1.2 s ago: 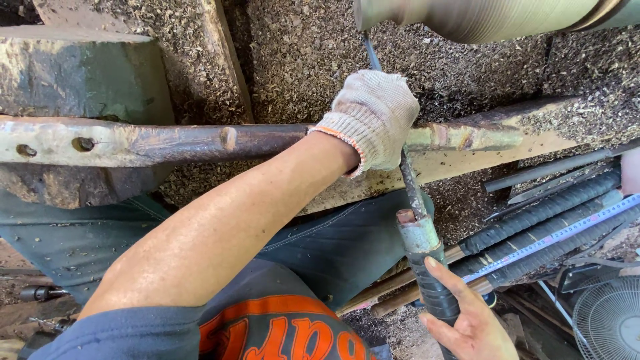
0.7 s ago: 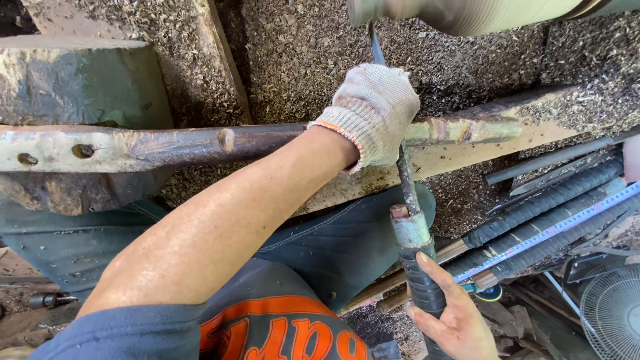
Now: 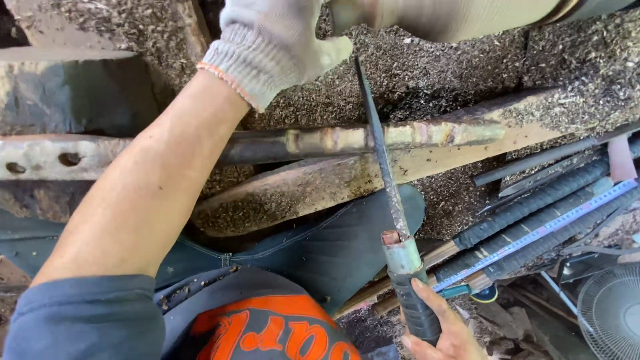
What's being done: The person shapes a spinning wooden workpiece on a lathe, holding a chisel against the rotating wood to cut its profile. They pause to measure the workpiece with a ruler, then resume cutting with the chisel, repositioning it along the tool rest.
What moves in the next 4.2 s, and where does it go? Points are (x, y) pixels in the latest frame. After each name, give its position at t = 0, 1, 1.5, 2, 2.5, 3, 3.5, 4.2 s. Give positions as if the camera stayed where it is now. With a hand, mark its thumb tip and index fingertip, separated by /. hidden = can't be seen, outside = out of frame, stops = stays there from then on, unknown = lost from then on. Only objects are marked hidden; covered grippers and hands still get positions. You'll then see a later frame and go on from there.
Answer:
long chisel with black-wrapped handle: (400, 222) (431, 205) (425, 191) (423, 189) (421, 187) (415, 189) (404, 195) (402, 197)
left hand: (346, 42)/(322, 14) (377, 105)/(395, 80) (375, 102)/(379, 75) (377, 103)/(379, 73) (377, 107)/(381, 74) (376, 106)/(381, 76) (375, 106)/(382, 82) (376, 104)/(381, 85)
right hand: (408, 341)/(415, 287) (468, 333)/(465, 274) (465, 314)/(457, 255) (461, 311)/(455, 255) (457, 310)/(452, 254) (443, 313)/(441, 257) (422, 322)/(425, 267) (417, 321)/(422, 267)

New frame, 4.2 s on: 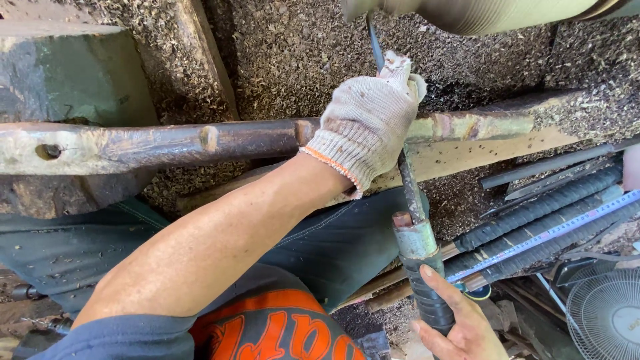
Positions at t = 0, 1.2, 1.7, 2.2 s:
long chisel with black-wrapped handle: (414, 204) hidden hidden (370, 248)
left hand: (398, 108)/(404, 89) (397, 16)/outside (375, 17)/(364, 10) (401, 149)/(408, 133)

